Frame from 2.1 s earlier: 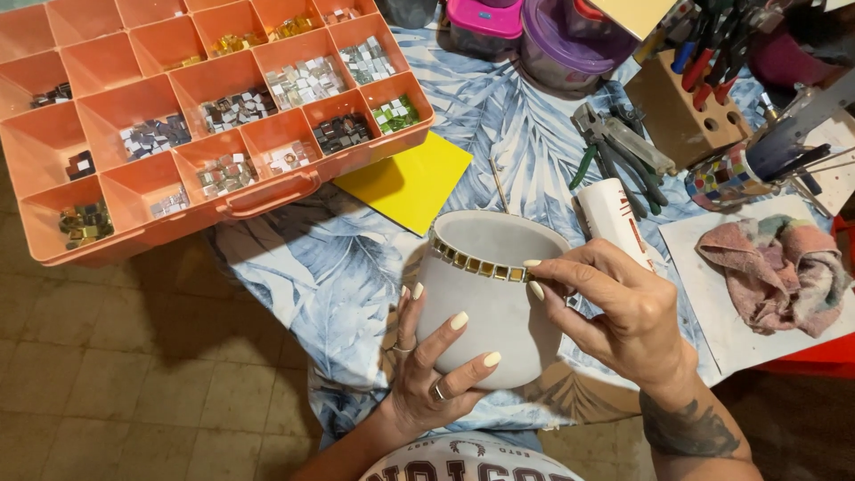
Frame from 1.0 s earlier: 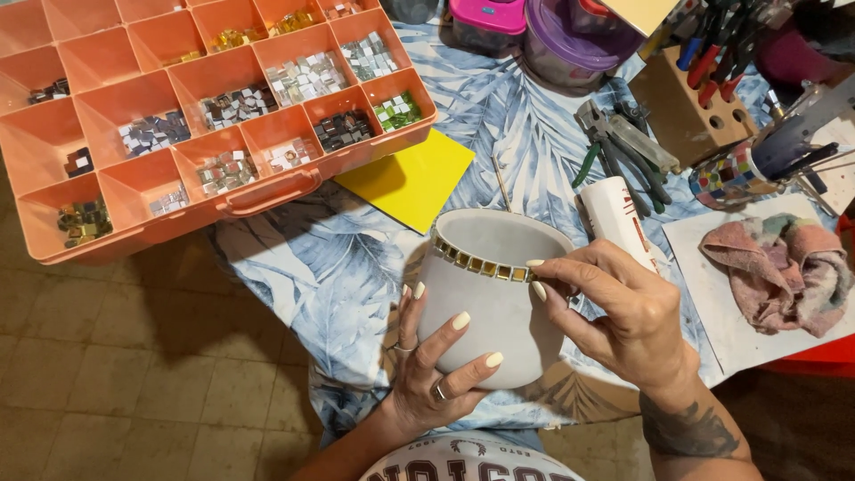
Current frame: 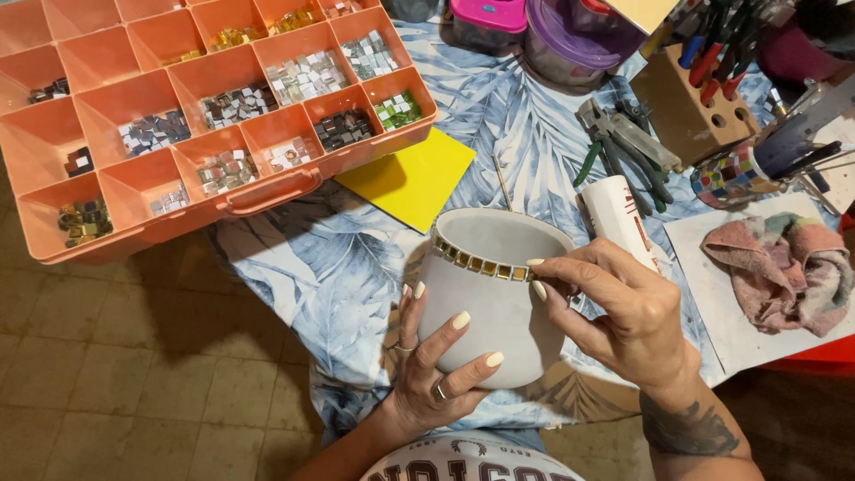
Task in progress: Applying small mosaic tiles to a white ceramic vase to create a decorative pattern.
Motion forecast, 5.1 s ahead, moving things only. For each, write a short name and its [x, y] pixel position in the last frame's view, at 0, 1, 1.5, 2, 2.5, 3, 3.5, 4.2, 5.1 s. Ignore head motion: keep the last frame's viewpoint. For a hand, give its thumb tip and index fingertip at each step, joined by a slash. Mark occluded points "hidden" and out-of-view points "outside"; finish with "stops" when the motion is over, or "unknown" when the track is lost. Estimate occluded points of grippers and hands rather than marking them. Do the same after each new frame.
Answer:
right hand: [544, 285]/[541, 263] [543, 285]/[538, 263] [543, 284]/[539, 262] [542, 284]/[537, 262] [543, 284]/[538, 262] [549, 291]/[546, 256] [562, 296]/[559, 282] [557, 298]/[552, 282] [556, 294]/[550, 277]

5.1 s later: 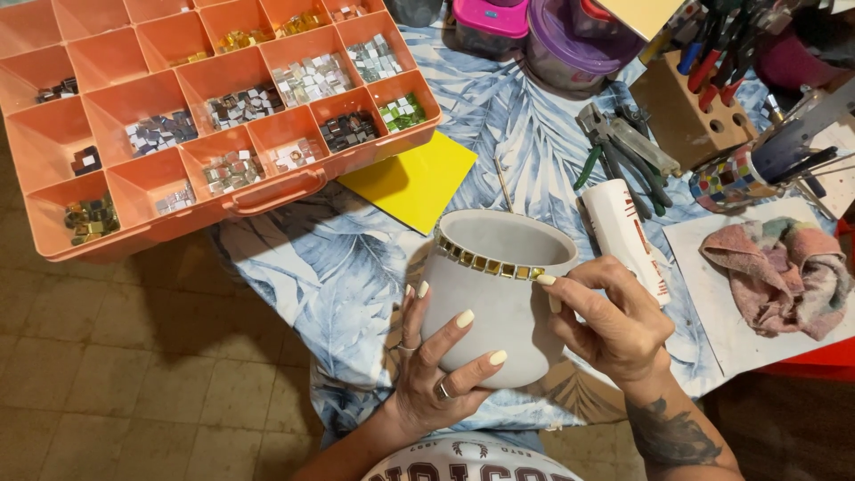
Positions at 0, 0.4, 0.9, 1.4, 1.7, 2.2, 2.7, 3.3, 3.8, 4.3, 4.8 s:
thin wooden skewer: [508, 196] [508, 196] [508, 196] [630, 285] [769, 385] [712, 365] [712, 376] [694, 393] stops
right hand: [557, 294]/[552, 277] [579, 299]/[593, 270] [554, 332]/[560, 318] [609, 285]/[618, 280] [694, 340]/[695, 329] [614, 323]/[577, 305] [601, 320]/[575, 300] [585, 323]/[573, 300] [582, 323]/[569, 300] [582, 319]/[572, 300] [583, 316]/[573, 297]

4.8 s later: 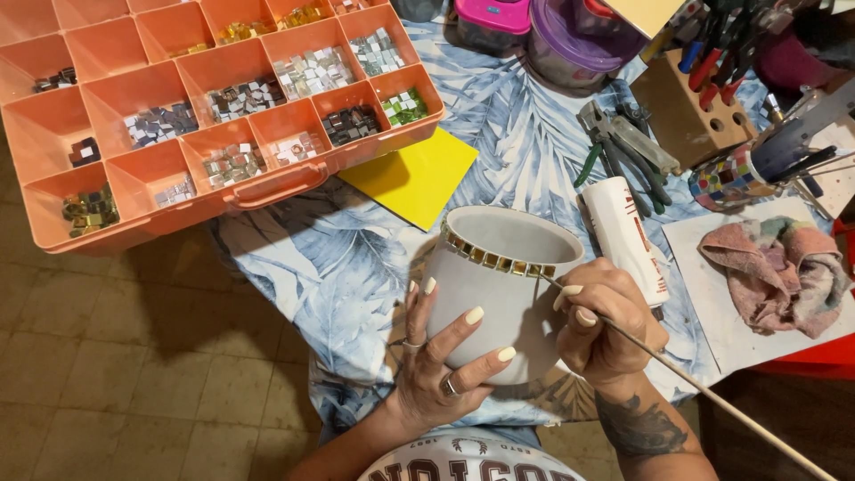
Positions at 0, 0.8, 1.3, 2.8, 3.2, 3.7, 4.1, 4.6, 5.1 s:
white ceramic vase: [506, 295] [506, 295] [505, 298] [487, 292] stops
white glue bottle: [625, 242] [625, 242] [625, 242] [737, 327] [707, 320] [701, 332] [701, 339] [702, 340] [710, 337]
thin wooden skewer: [695, 383] [710, 384] hidden [521, 200] stops
small gold mosaic tile: [549, 271] [548, 270] [540, 270] [513, 256] stops
left hand: [502, 358]/[503, 354] [503, 358]/[503, 354] [521, 376]/[500, 354] [479, 354]/[465, 343] [481, 355]/[466, 343] [482, 353]/[465, 344] [477, 355]/[465, 344] [489, 357]/[467, 345] [486, 352]/[468, 343]
right hand: [587, 310]/[576, 292] [603, 312]/[584, 287] [582, 284]/[575, 291] [721, 380]/[814, 267] [670, 349]/[778, 270] [652, 359]/[719, 257] [691, 377]/[707, 265] [657, 364]/[748, 247] [774, 388]/[760, 259]

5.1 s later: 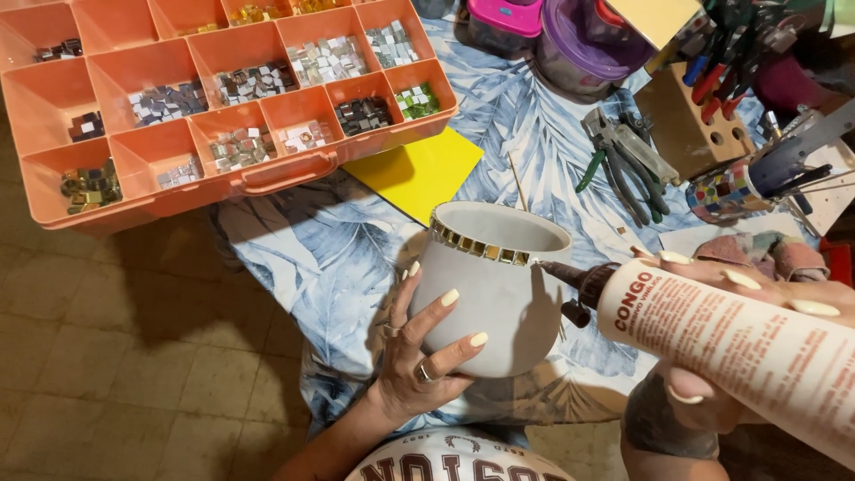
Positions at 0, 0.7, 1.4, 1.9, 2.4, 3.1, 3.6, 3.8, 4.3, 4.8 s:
white glue bottle: [724, 343] [751, 341] [763, 326] [691, 206] [627, 222] stops
small gold mosaic tile: hidden hidden hidden hidden hidden [618, 266] [597, 258] [584, 265] [534, 257] [536, 259]
left hand: [488, 352]/[473, 341] [491, 352]/[477, 340] [507, 367]/[480, 340] [511, 362]/[486, 342] [514, 363]/[483, 338] [514, 364]/[484, 341] [497, 352]/[477, 337] stops
right hand: [782, 397]/[769, 270] [688, 349]/[781, 279] [704, 344]/[819, 292] [644, 234]/[675, 210] [604, 299]/[611, 279] [619, 281]/[631, 270] [606, 275]/[620, 253] [585, 278]/[603, 258] [544, 264]/[549, 251] [547, 260]/[545, 244]

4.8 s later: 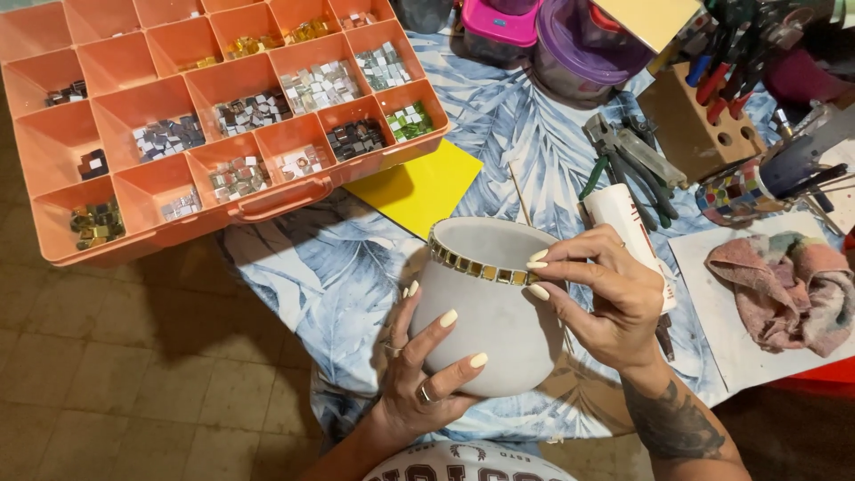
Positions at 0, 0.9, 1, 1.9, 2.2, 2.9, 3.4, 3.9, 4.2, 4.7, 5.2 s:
small gold mosaic tile: [532, 279] [536, 281] [537, 282] [537, 281] [537, 284] [547, 289] [547, 290] [546, 290] [539, 289] [537, 289] [544, 287]
left hand: [503, 373]/[474, 358] [506, 377]/[477, 362] [505, 379]/[479, 362] [502, 377]/[479, 363] [504, 378]/[481, 365] [516, 388]/[486, 368] [510, 384]/[485, 368] [511, 385]/[486, 369] [507, 381]/[481, 368] [509, 382]/[484, 371] [502, 378]/[484, 369]
right hand: [543, 280]/[540, 264] [537, 285]/[540, 272] [539, 287]/[541, 275] [537, 293]/[539, 277] [542, 294]/[544, 266] [556, 291]/[544, 293] [551, 295]/[548, 294] [551, 294]/[551, 296] [554, 293]/[557, 265] [548, 297]/[552, 272] [550, 293]/[549, 275]

